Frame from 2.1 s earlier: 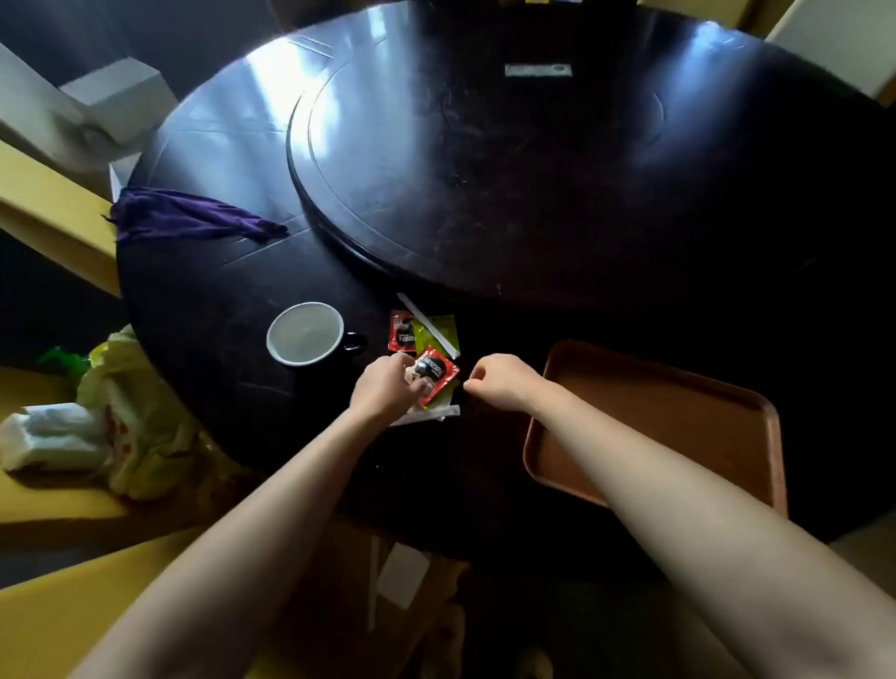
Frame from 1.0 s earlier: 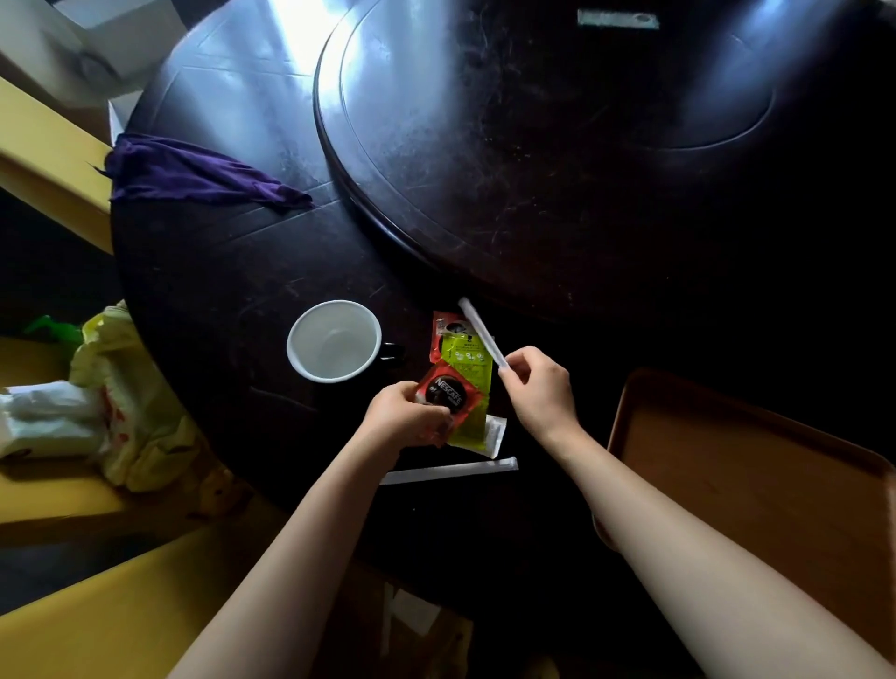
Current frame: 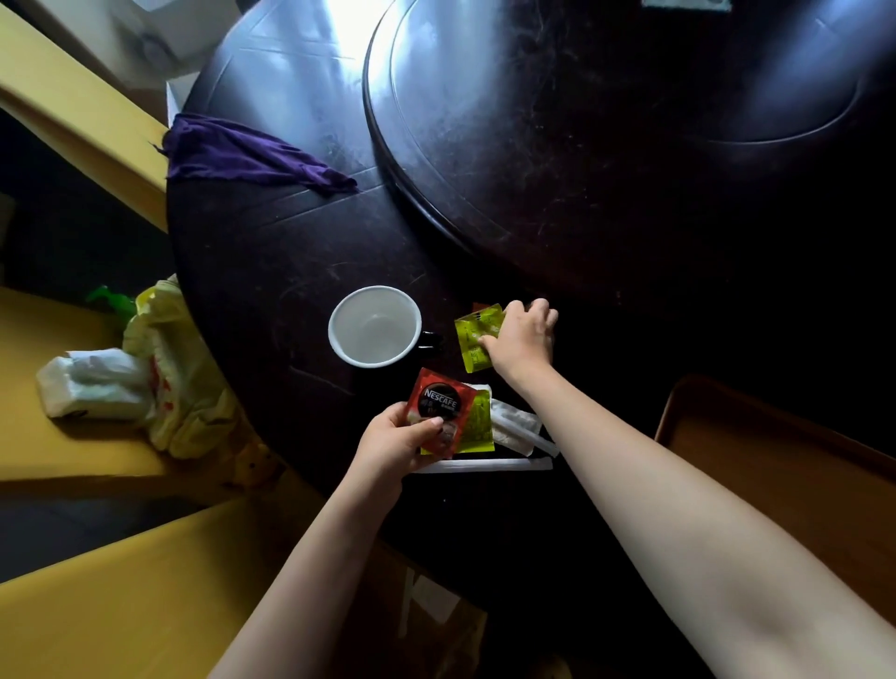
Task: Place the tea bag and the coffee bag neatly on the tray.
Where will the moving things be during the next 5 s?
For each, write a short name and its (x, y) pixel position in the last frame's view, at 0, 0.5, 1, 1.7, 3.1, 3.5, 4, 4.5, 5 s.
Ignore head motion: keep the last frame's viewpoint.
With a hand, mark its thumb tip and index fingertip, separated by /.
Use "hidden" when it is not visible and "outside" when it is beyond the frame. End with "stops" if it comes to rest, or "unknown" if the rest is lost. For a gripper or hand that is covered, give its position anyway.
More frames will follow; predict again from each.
red Nescafe coffee sachet: (440, 409) (436, 414) (502, 392) (700, 422) (601, 388) (633, 397) (683, 390) (668, 387) (666, 391)
red Nescafe coffee sachet: (483, 308) (489, 310) (529, 402) (738, 462) (633, 418) (669, 433) (716, 424) (696, 417) (693, 423)
green Lipton tea bag: (479, 337) (490, 341) (576, 415) (884, 498) (765, 436) (817, 454) outside stops
green Lipton tea bag: (476, 421) (474, 429) hidden hidden (720, 441) (760, 455) (839, 457) outside (840, 488)
left hand: (443, 422)/(442, 410) (436, 425)/(439, 416) (515, 408)/(528, 405) (715, 448)/(726, 445) (615, 408)/(622, 409) (651, 417)/(660, 417) (697, 411)/(716, 413) (682, 408)/(697, 404) (678, 413)/(691, 411)
right hand: (482, 331)/(509, 317) (507, 338)/(516, 323) (561, 408)/(561, 389) (832, 480)/(847, 488) (709, 451)/(719, 420) (742, 445)/(753, 435) (812, 475)/(818, 470) outside (809, 525)/(815, 510)

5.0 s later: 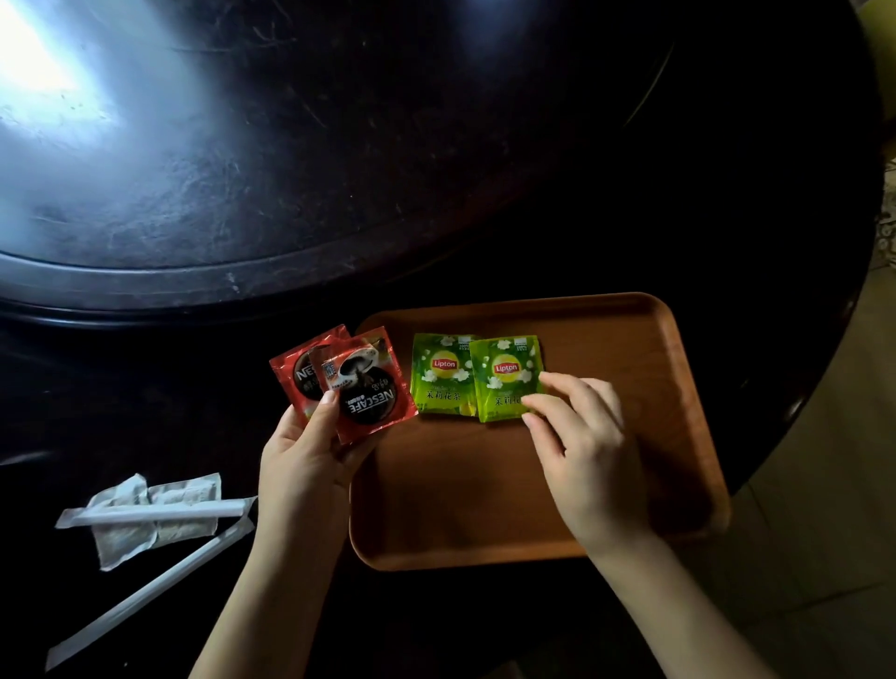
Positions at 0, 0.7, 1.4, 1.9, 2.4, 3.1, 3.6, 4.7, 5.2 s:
red Nescafe coffee sachet: (304, 371) (371, 358) (391, 359) (425, 368) (452, 373) (491, 375) (457, 371) (585, 364) (612, 367)
red Nescafe coffee sachet: (365, 384) (427, 374) (454, 378) (581, 358) (593, 393) (620, 352) (567, 367) stops
green Lipton tea bag: (507, 377) (494, 363) stops
left hand: (336, 386)/(348, 375) (397, 371)/(408, 355) (423, 379)/(435, 360) (432, 376)/(443, 368) (459, 385)/(470, 373) (500, 386)/(504, 371) (464, 381)/(473, 373) (534, 380)/(549, 372) (563, 388)/(560, 353)
right hand: (532, 413)/(532, 394) (489, 398)/(492, 359) (476, 381)/(479, 362) (596, 355)/(602, 347) (604, 370)/(598, 349) (640, 353)/(637, 329) (586, 337)/(590, 312) (613, 351)/(612, 338) (647, 341)/(659, 319)

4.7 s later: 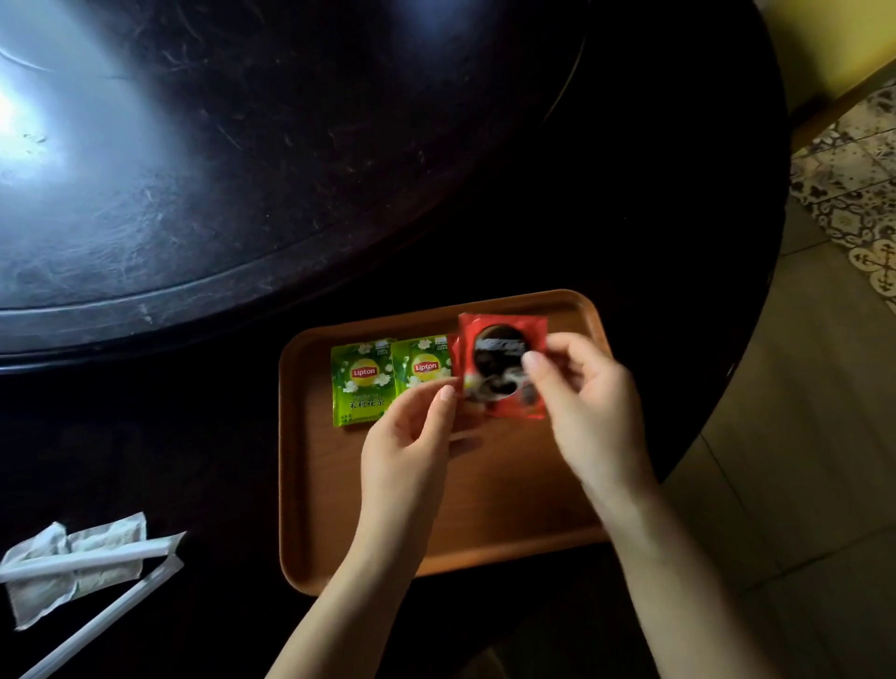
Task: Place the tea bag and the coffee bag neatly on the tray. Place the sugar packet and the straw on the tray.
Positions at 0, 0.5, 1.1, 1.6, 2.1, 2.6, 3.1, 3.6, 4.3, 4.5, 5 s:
red Nescafe coffee sachet: (503, 365) (541, 364) (541, 355) (548, 361) stops
brown and white sugar packet: (108, 554) (108, 554) (108, 554) (108, 554) (108, 554) (28, 589) outside outside (48, 500) (63, 501) (113, 544)
brown and white sugar packet: (39, 575) (39, 575) (39, 575) (39, 575) (39, 575) (39, 575) (39, 575) (31, 594) (71, 507) (84, 509) (121, 548)
white paper-wrapped straw: (81, 560) (81, 560) (81, 560) (81, 560) (81, 560) outside outside outside outside outside outside
white paper-wrapped straw: (90, 629) (90, 629) (90, 629) (90, 629) (90, 629) (90, 629) (90, 629) (46, 647) (69, 623) (43, 602) (79, 569)
left hand: (450, 386)/(466, 377) (493, 390)/(490, 355) (492, 387)/(488, 356) (371, 434)/(380, 389) (88, 578)/(97, 525) (30, 617)/(22, 612) outside (61, 653)/(49, 649) (54, 660)/(60, 654) (58, 635)/(51, 633) (121, 470)/(163, 495)
right hand: (528, 350)/(526, 337) (569, 336)/(582, 314) (531, 367)/(545, 333) (427, 404)/(427, 377) (158, 507)/(169, 479) (97, 543)/(90, 544) (28, 520)/(34, 500) (28, 565)/(52, 520) (73, 495)/(100, 470) (90, 495)/(105, 472) (187, 514)/(119, 515)

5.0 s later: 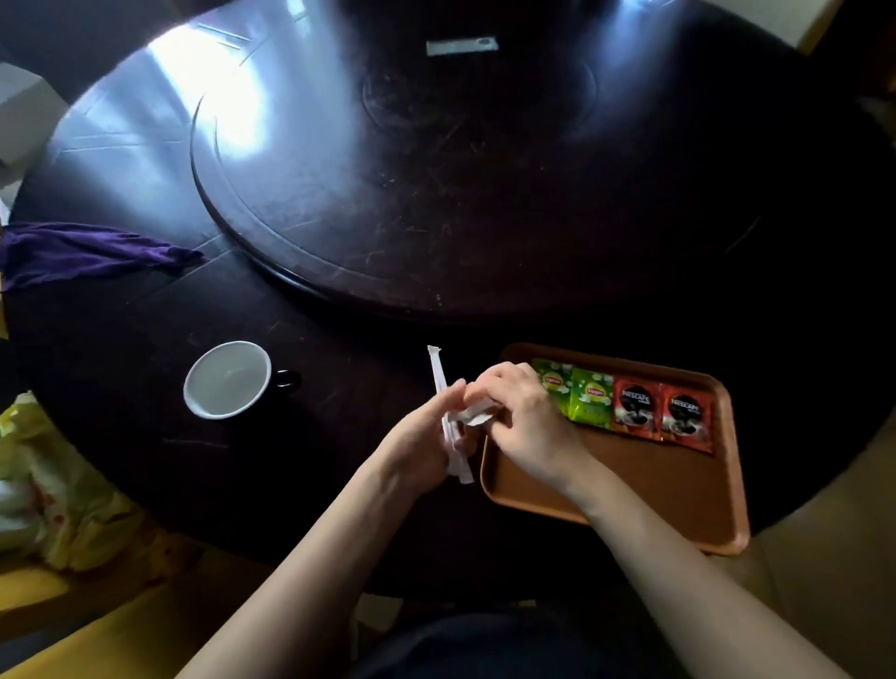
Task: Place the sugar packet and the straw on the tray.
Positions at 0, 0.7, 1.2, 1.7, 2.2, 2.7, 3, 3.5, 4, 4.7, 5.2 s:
brown and white sugar packet: (480, 412) (531, 417) (538, 465) (542, 466) (541, 467) (550, 466) stops
brown and white sugar packet: (468, 417) (467, 414) (455, 420) (459, 428) (489, 432) (567, 445) (577, 464) (606, 462) (584, 476) (588, 476) (599, 480)
white paper-wrapped straw: (447, 412) (447, 417) (437, 425) (443, 431) (471, 432) (514, 439) (532, 453) (516, 452) (536, 451) (538, 452) (600, 485)
white paper-wrapped straw: (452, 419) (448, 424) (436, 432) (442, 438) (468, 438) (507, 444) (527, 455) (512, 453) (538, 448) (538, 447) (593, 488)
left hand: (469, 381)/(491, 400) (473, 408)/(485, 394) (458, 416)/(467, 400) (461, 425)/(471, 413) (487, 423)/(503, 414) (533, 439)/(547, 435) (558, 455)/(562, 460) (538, 458)/(538, 458) (543, 473)/(534, 460) (545, 448)/(543, 455) (601, 475)/(624, 490)
right hand: (488, 416)/(463, 402) (546, 421)/(545, 420) (572, 455)/(571, 436) (538, 477)/(556, 457) (537, 449)/(547, 448) (581, 455)/(573, 455) (585, 448)/(574, 451) (613, 464)/(607, 460) (590, 470)/(605, 465) (600, 463)/(614, 466) (618, 439)/(611, 432)

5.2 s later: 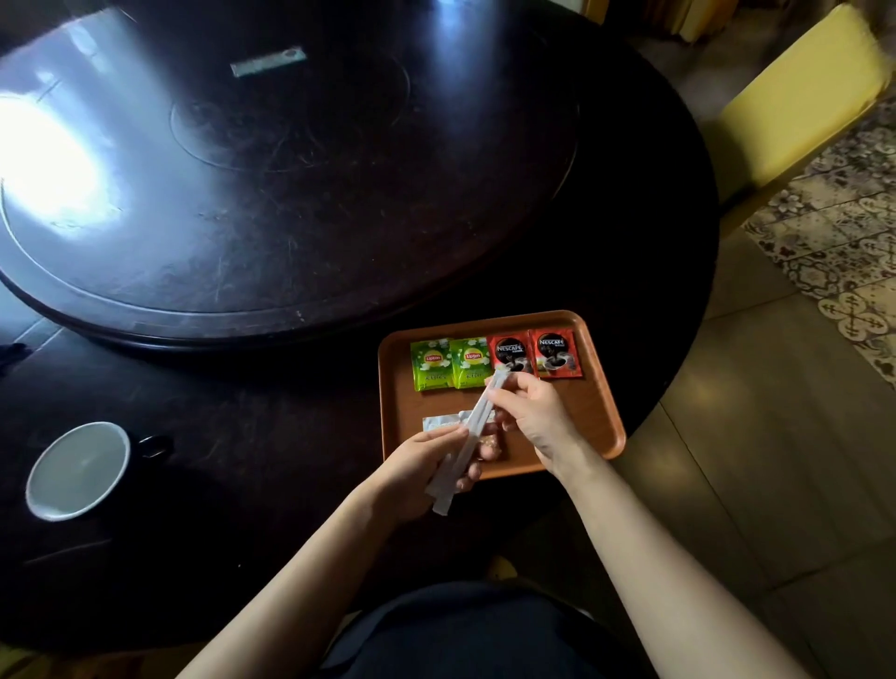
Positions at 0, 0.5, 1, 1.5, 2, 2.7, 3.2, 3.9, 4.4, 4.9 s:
white paper-wrapped straw: (468, 438) (495, 427) (567, 405) (559, 408) (550, 412) (562, 409) stops
white paper-wrapped straw: (473, 442) (458, 430) (440, 417) (438, 427) (443, 430) (495, 426) (531, 442) (554, 434) stops
left hand: (474, 429)/(496, 435) (476, 450)/(480, 439) (454, 424)/(470, 432) (453, 432)/(470, 436) (457, 433)/(476, 441) (497, 442)/(519, 450) (506, 454)/(508, 459) (390, 447)/(373, 433) (389, 449)/(381, 437) (391, 448)/(384, 436)
right hand: (488, 391)/(482, 388) (533, 393)/(528, 395) (616, 393)/(610, 393) (597, 396)/(607, 395) (560, 417)/(562, 410) (517, 387)/(509, 394) (563, 425)/(554, 418) (602, 414)/(595, 411) (561, 445)/(558, 439) (566, 436)/(558, 437)

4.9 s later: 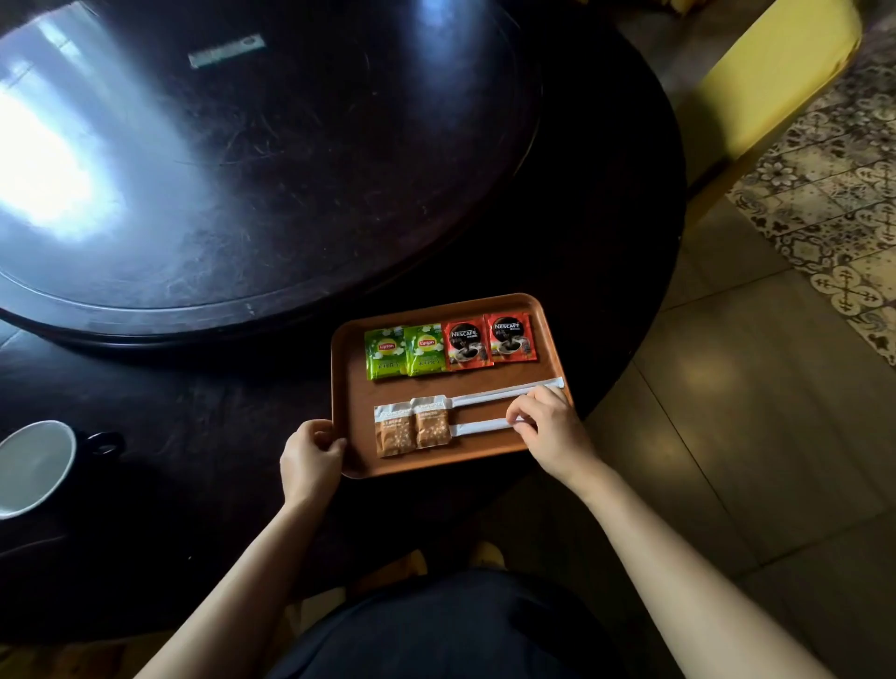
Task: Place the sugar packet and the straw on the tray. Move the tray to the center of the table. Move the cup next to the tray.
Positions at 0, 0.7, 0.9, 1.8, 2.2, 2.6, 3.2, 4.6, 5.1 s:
white paper-wrapped straw: (505, 423) (505, 423) (356, 213) stops
brown rectangular tray: (451, 385) (451, 385) (451, 385) (453, 388) (427, 345) (369, 255) (310, 191) stops
left hand: (340, 438)/(335, 426) (340, 439)/(333, 427) (340, 435)/(333, 426) (332, 438)/(330, 421) (303, 402)/(301, 387) (254, 318)/(251, 304) (207, 237)/(209, 228) (213, 415)/(204, 404) (150, 519)/(92, 507)
right hand: (517, 421)/(510, 422) (517, 420)/(509, 421) (541, 386)/(534, 384) (570, 390)/(571, 371) (548, 349)/(546, 326) (488, 252)/(486, 233) (403, 186)/(408, 180) (270, 304)/(267, 279) (144, 461)/(137, 417)

